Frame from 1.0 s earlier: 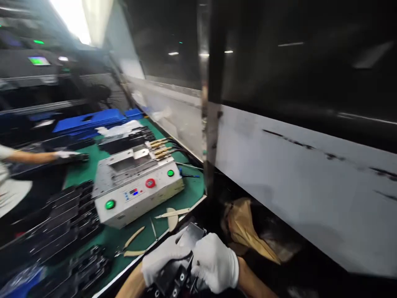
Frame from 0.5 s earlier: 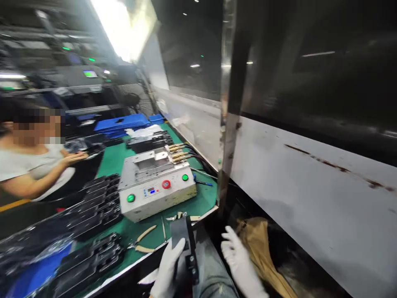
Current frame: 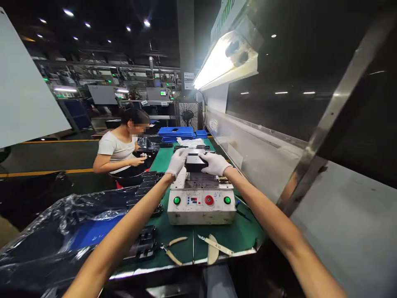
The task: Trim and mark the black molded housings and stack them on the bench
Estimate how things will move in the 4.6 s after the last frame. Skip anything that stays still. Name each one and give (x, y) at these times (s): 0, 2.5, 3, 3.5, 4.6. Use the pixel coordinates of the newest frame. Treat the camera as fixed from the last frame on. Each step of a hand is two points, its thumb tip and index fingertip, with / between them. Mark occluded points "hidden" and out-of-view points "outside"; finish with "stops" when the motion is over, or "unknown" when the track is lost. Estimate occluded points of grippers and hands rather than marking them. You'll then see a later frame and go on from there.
black molded housing: (195, 162) (201, 172) stops
thin metal file: (193, 246) (193, 246) (193, 246) (193, 246) (219, 261)
left hand: (187, 151)/(187, 150) (191, 150)/(190, 154) (180, 199)/(176, 208) (183, 227)/(183, 252) outside

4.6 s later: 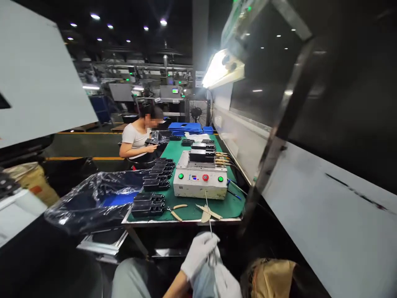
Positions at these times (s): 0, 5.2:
cream utility knife: (210, 212) (200, 209)
thin metal file: (209, 217) (192, 210)
left hand: (218, 237)/(217, 244) (180, 222)/(181, 240)
right hand: (205, 247)/(204, 258) (203, 215)/(201, 209)

